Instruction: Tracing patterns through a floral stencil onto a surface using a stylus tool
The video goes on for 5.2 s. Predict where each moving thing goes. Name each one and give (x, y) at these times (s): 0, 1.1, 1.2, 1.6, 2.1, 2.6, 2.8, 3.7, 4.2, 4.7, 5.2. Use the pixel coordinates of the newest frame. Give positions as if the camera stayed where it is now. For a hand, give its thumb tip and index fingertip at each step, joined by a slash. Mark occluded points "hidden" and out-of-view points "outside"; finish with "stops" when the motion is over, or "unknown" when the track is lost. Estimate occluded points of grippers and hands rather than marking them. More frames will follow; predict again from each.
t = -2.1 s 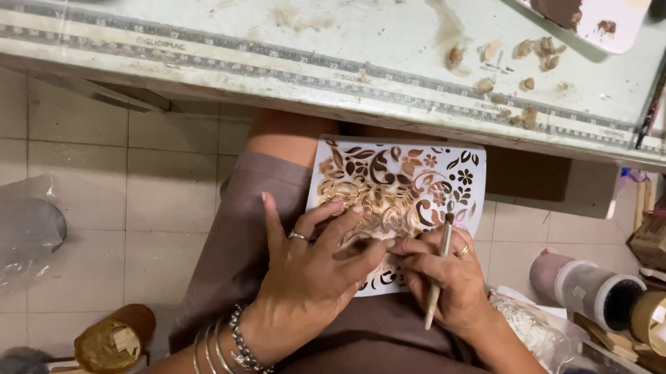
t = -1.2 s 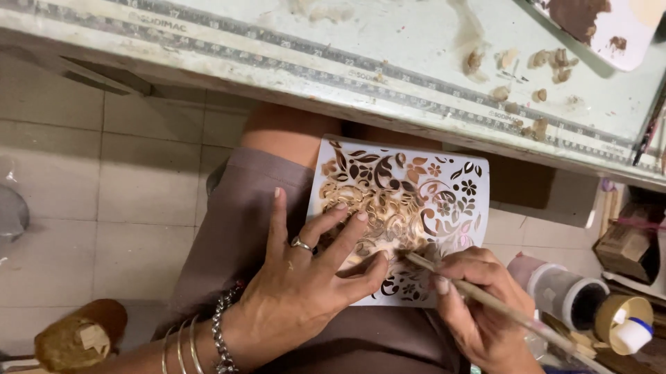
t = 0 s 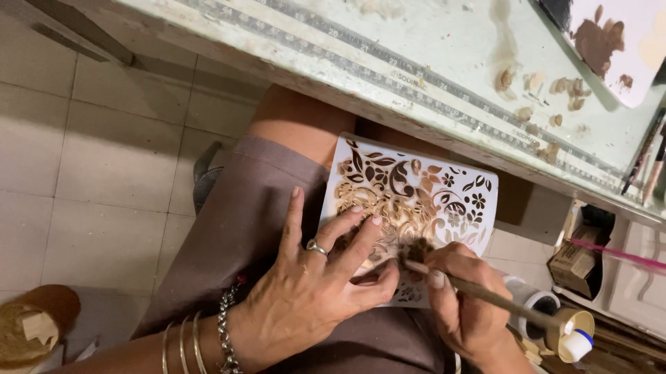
wooden-handled paintbrush: (479, 292) (471, 322) (469, 323) (471, 326) (469, 324) (478, 320) (477, 312) (476, 309) (467, 318) (464, 319) (479, 312)
left hand: (371, 275)/(392, 268) (375, 275)/(392, 264) (373, 277)/(391, 264) (373, 274)/(393, 265) (371, 275)/(396, 271) (371, 286)/(389, 269) (377, 284)/(385, 271) stops
right hand: (436, 276)/(437, 269) (433, 291)/(420, 283) (427, 291)/(421, 285) (428, 294)/(428, 286) (429, 291)/(433, 282) (431, 283)/(417, 280) (429, 280)/(431, 265) (431, 288)/(432, 277) (425, 291)/(423, 281) (422, 293)/(419, 287) (434, 282)/(429, 285)

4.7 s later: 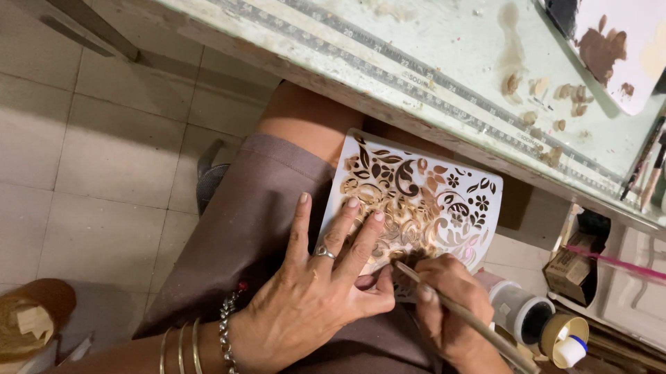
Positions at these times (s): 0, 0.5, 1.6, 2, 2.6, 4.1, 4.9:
wooden-handled paintbrush: (467, 316) (482, 310) (464, 303) (457, 311) (451, 319) (457, 320) (475, 304)
left hand: (380, 277)/(386, 270) (380, 277)/(388, 270) (374, 290)/(382, 277) (372, 292)/(375, 282) (380, 304)/(378, 284) (370, 290)/(377, 279) (375, 286)/(386, 273)
right hand: (427, 290)/(423, 285) (439, 280)/(433, 283) (423, 285)/(424, 272) (416, 280)/(409, 273) (409, 283)/(400, 279) (421, 288)/(418, 287) (437, 278)/(439, 266)

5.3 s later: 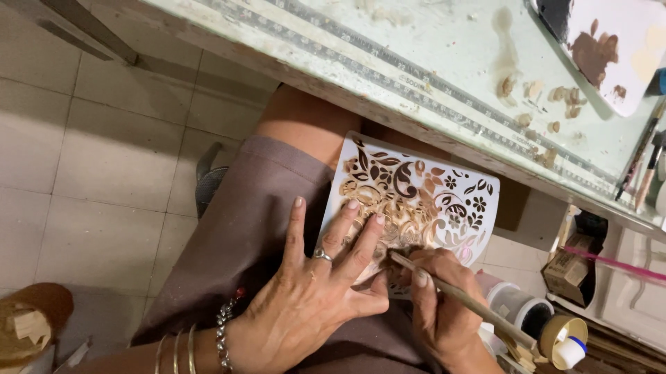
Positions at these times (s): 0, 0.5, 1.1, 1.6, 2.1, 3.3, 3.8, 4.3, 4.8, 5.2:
wooden-handled paintbrush: (463, 298) (482, 294) (469, 330) (449, 325) (430, 335) (421, 342) (437, 333) (467, 339) (460, 341) (476, 346)
left hand: (369, 290)/(379, 279) (379, 284)/(384, 273) (368, 292)/(398, 271) (377, 291)/(391, 232) (376, 294)/(389, 231) (377, 290)/(392, 229) (381, 289)/(391, 232) (387, 279)/(392, 232) stops
right hand: (425, 277)/(423, 263) (441, 272)/(442, 278) (435, 295)/(425, 287) (416, 297)/(407, 288) (398, 301)/(390, 291) (396, 308)/(404, 302) (416, 293)/(424, 299) (444, 311)/(450, 309) (440, 304)/(447, 306) (451, 318)/(462, 310)

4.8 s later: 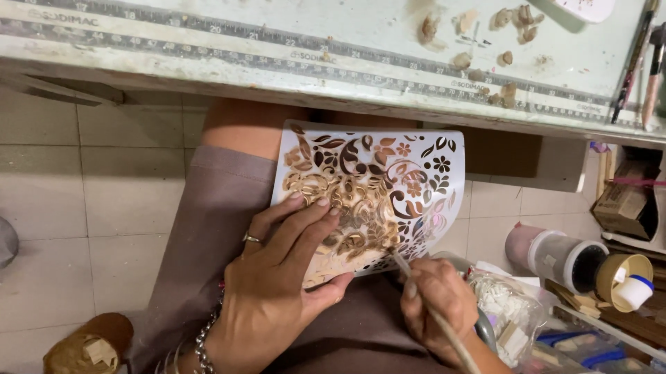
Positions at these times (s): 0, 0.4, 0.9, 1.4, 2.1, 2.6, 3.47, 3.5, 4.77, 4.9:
wooden-handled paintbrush: (437, 317) (452, 320) outside outside outside outside (588, 259) (561, 279) (443, 316) (428, 318)
left hand: (350, 266)/(333, 219) (348, 264)/(334, 217) (347, 270)/(333, 221) (365, 272)/(335, 217) (353, 267)/(340, 215) (345, 272)/(344, 215) (356, 266)/(343, 217) stops
right hand: (414, 281)/(418, 282) (424, 294)/(433, 284) outside outside outside outside (529, 229)/(527, 234) (510, 245)/(507, 251) (410, 290)/(424, 284) (397, 293)/(401, 282)

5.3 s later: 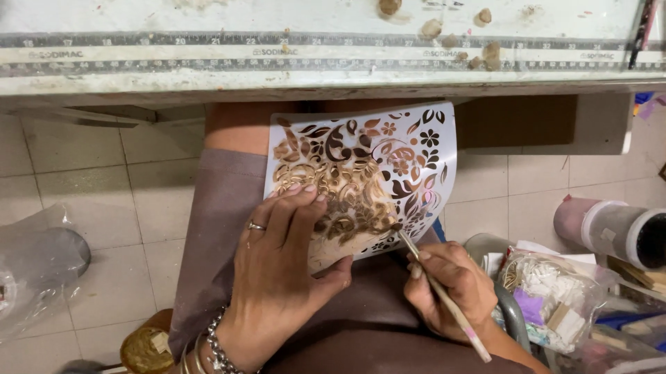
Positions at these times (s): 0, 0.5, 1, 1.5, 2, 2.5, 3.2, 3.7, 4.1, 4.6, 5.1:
wooden-handled paintbrush: (442, 294) (421, 300) (417, 300) (410, 308) (421, 303) (425, 301) (422, 301) (424, 301) (420, 304) (436, 314) (430, 297)
right hand: (411, 269)/(426, 262) (391, 276)/(401, 268) (385, 277)/(397, 263) (379, 285)/(388, 273) (389, 280)/(402, 278) (396, 279)/(409, 278) (392, 278)/(405, 281) (396, 277)/(406, 268) (393, 275)/(404, 275) (408, 294)/(421, 285) (402, 274)/(414, 274)

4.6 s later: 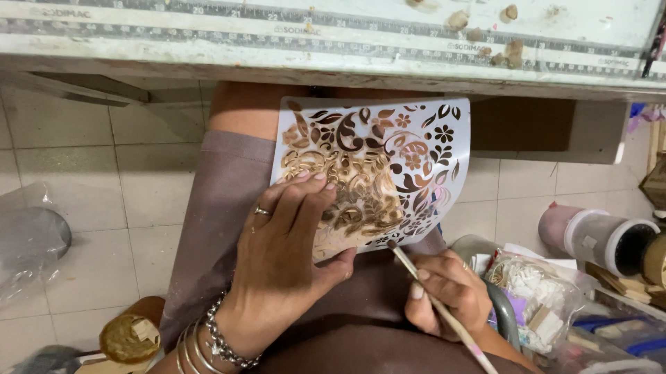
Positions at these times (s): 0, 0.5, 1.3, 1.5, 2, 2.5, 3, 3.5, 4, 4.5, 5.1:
wooden-handled paintbrush: (442, 310) (436, 293) (429, 295) (432, 294) (425, 296) (430, 296) (424, 298) (428, 297) (432, 296) (449, 301) (450, 285)
right hand: (414, 289)/(427, 281) (409, 269)/(420, 269) (401, 276)/(414, 272) (406, 273)/(420, 268) (398, 279)/(411, 275) (401, 279)/(417, 266) (394, 285)/(412, 280) (399, 289)/(416, 273) (407, 270)/(420, 272) (422, 279)/(437, 279) (428, 265)/(438, 261)

